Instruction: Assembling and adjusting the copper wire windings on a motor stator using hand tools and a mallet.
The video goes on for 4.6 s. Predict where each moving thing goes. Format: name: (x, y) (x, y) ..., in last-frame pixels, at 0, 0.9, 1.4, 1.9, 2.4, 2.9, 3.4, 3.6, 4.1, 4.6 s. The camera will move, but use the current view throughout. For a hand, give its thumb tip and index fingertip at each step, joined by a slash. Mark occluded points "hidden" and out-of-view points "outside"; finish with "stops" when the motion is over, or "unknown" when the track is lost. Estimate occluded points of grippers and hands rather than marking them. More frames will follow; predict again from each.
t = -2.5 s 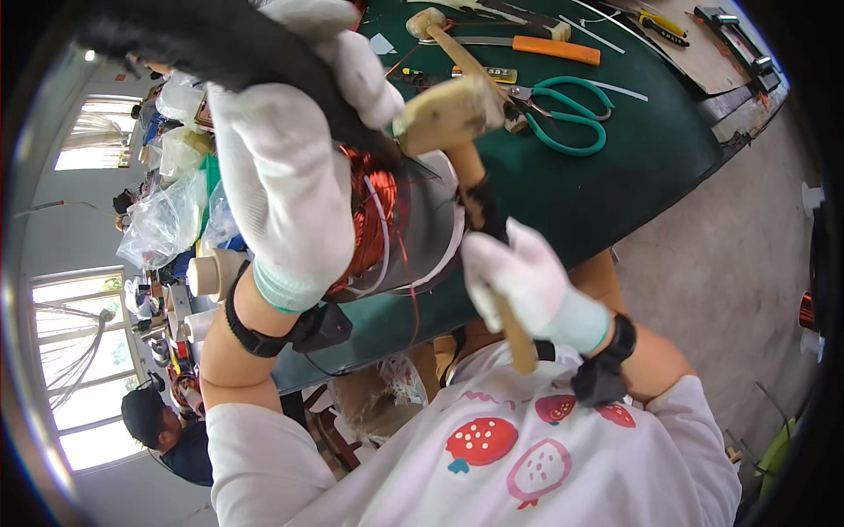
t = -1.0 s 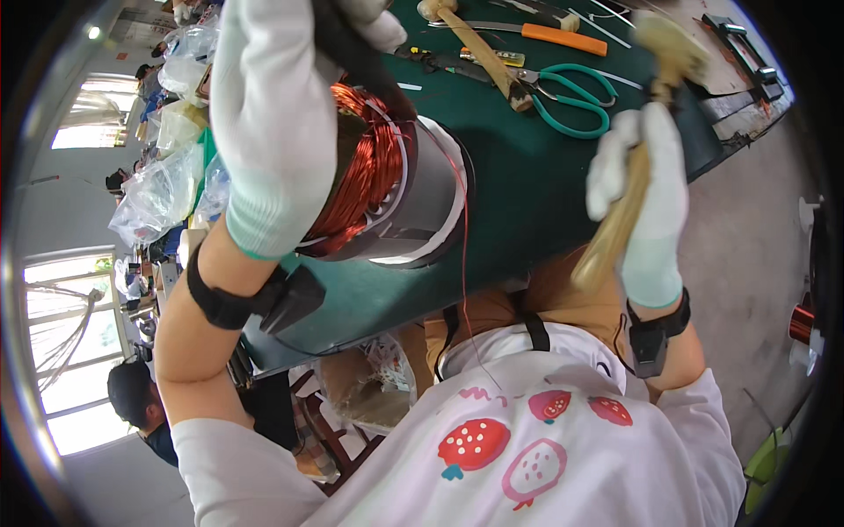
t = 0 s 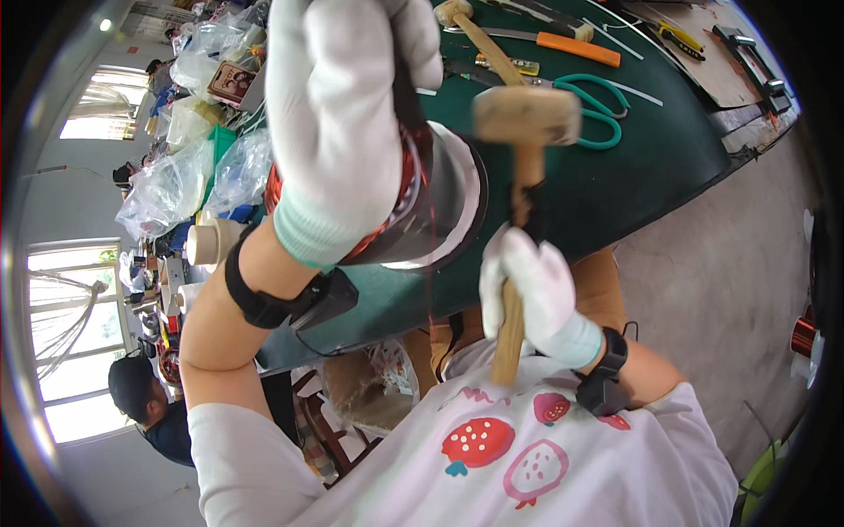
wooden mallet with black-taped handle: (526, 211) (562, 183) (614, 207) (632, 199) (622, 211) (492, 231) (522, 221) (662, 150) (600, 60) (562, 60)
long dark flat metal tool: (406, 92) (385, 75) (287, 38) (329, 36) (384, 64) (271, 59) (294, 63) (599, 228) (594, 79) (591, 70)
motor stator with copper windings: (415, 191) (415, 191) (415, 191) (415, 191) (415, 191) (415, 191) (415, 191) (415, 191) (415, 191) (343, 177)
left hand: outside outside outside (155, 87)/outside (138, 148)/outside (148, 171)/outside (107, 124)/outside (527, 285)/(481, 151) (321, 298)/(304, 259) (306, 177)/(310, 145)
right hand: (509, 233)/(488, 280) (541, 181)/(512, 244) (598, 222)/(566, 259) (616, 207)/(568, 243) (560, 224)/(525, 258) (482, 261)/(459, 294) (479, 262)/(469, 289) (591, 242)/(577, 182) (545, 48)/(531, 15) (333, 124)/(310, 110)

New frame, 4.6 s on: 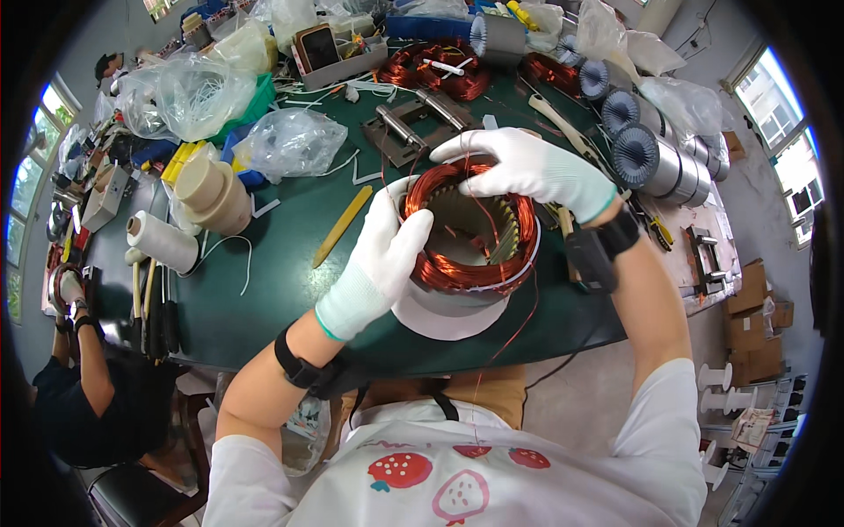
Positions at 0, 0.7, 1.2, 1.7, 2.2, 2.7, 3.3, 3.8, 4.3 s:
wooden mallet with black-taped handle: (594, 226) (560, 210) (617, 138) (499, 150) (592, 150) (607, 178) (623, 215) stops
left hand: (423, 212)/(416, 180) (132, 236)/(107, 214) (397, 329)/(422, 295) (468, 300)/(480, 258) (485, 295)/(480, 261) (315, 215)/(349, 179) (383, 312)/(422, 288) (484, 288)/(492, 269) (410, 300)/(420, 294)
right hand: (470, 188)/(438, 154) (670, 195)/(654, 191) (620, 142)/(608, 111) (528, 155)/(486, 116) (595, 171)/(584, 134) (606, 207)/(593, 181) (804, 347)/(811, 314) (781, 298)/(776, 278) (539, 153)/(515, 154)

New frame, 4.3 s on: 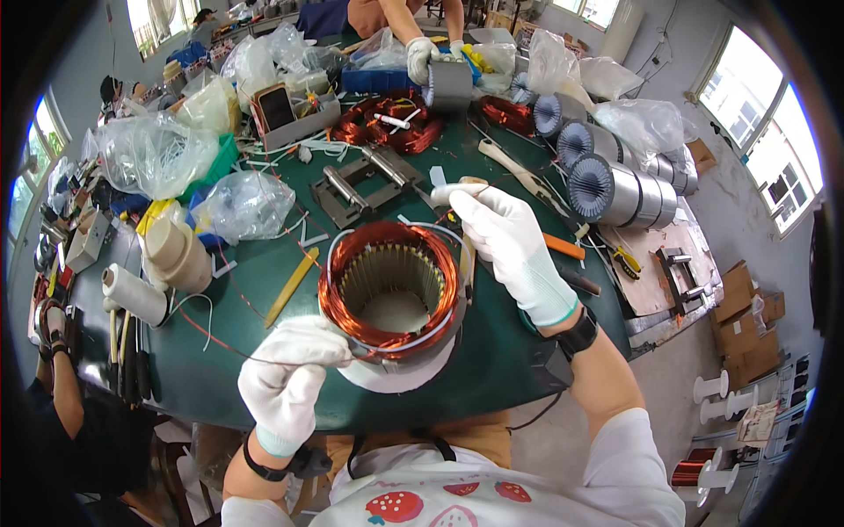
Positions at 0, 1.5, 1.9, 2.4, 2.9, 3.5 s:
small wooden mallet with dark-ended handle: (467, 253) (478, 219) (488, 212) stops
right hand: (461, 205)/(440, 208) (507, 294)/(500, 276) (498, 309)/(498, 285) (478, 259)/(444, 219) (614, 264)/(598, 261) (496, 371)/(487, 349)

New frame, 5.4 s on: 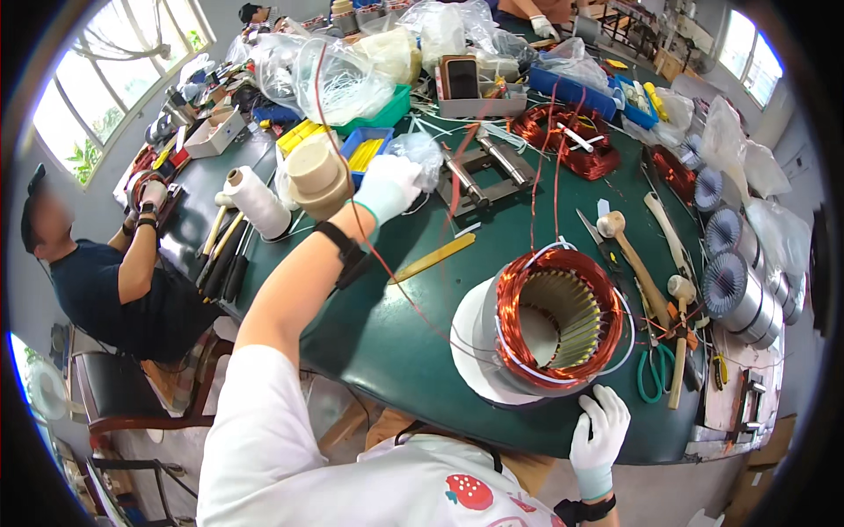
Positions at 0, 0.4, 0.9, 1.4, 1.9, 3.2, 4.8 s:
crumpled clear plastic bag: (411, 158) (406, 133) (399, 177) (388, 155) (387, 164) (402, 165) (402, 165)
left hand: (416, 185)/(411, 182) (403, 120)/(402, 118) (400, 218)/(402, 214) (405, 154)/(403, 155) (393, 156)/(395, 155) (566, 280)/(575, 277) (515, 436)/(554, 444)
right hand: (587, 418)/(587, 400) (586, 418)/(585, 401) (588, 418)/(587, 401) (588, 419)/(588, 403) (584, 417)/(584, 404) (607, 321)/(617, 288) (630, 329)/(629, 335)

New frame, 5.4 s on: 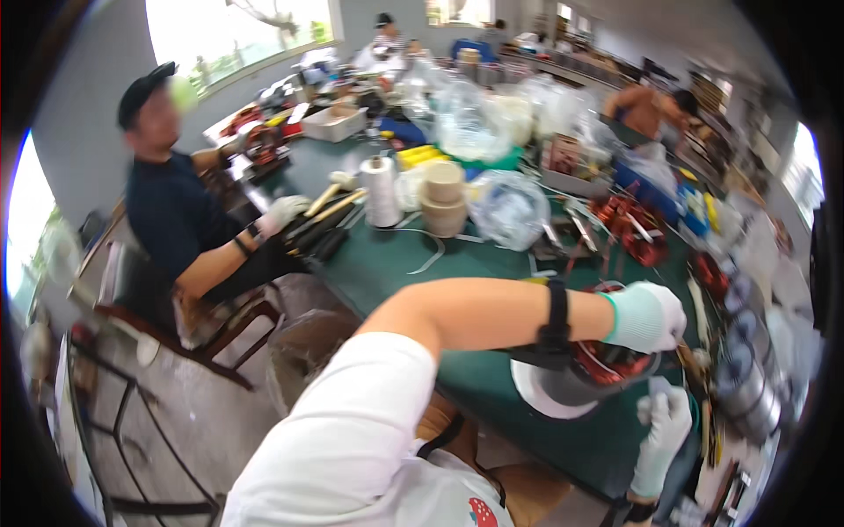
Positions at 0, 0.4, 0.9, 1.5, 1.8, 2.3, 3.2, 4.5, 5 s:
white insulation paper piece: (658, 387) (653, 394) (647, 402) (634, 415) (635, 400) (649, 406) (641, 382) (652, 324) hidden
left hand: (663, 345)/(659, 343) (694, 306)/(694, 310) (679, 77)/(685, 53) (625, 411)/(628, 402) (633, 385)/(623, 382) (587, 366)/(606, 354) (632, 344)/(629, 330) (648, 304)/(638, 314) (648, 316)/(633, 311)
right hand: (660, 392)/(652, 396) (664, 391)/(663, 377) (656, 402)/(643, 405) (631, 418)/(623, 411) (633, 411)/(623, 411) (655, 412)/(641, 404) (653, 386)/(650, 383) (655, 326)/(654, 331) (655, 340)/(651, 341)

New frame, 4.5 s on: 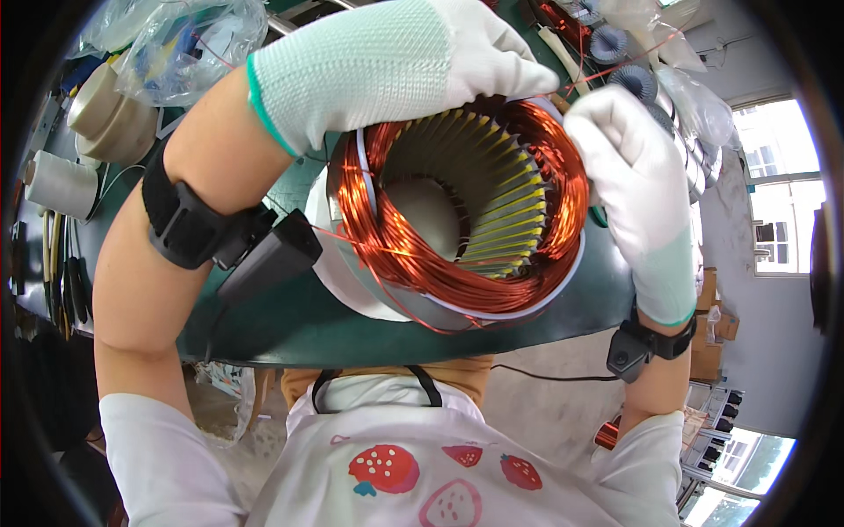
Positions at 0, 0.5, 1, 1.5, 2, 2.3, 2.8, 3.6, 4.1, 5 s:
motor stator with copper windings: (459, 204) (455, 205) (433, 202) (418, 188) (407, 178) (486, 182) (486, 182) (486, 182) (461, 213) (457, 205)
white insulation paper piece: hidden hidden hidden hidden (518, 118) (592, 146) (602, 265) (265, 192) (430, 112) (325, 132)
left hand: (557, 81)/(521, 99) (576, 113)/(508, 94) (545, 105)/(507, 107) (515, 79)/(486, 83) (484, 56)/(468, 59) (571, 61)/(569, 29) (553, 290)/(610, 256) (248, 215)/(271, 196) (377, 140)/(381, 103) (300, 153)/(323, 122)
right hand: (565, 114)/(560, 121) (566, 137)/(555, 136) (580, 178)/(565, 147) (493, 125)/(501, 121) (508, 127)/(513, 123) (600, 179)/(583, 157) (583, 287)/(592, 271) (547, 94)/(550, 78) (555, 87)/(535, 63) (472, 76)/(497, 93)

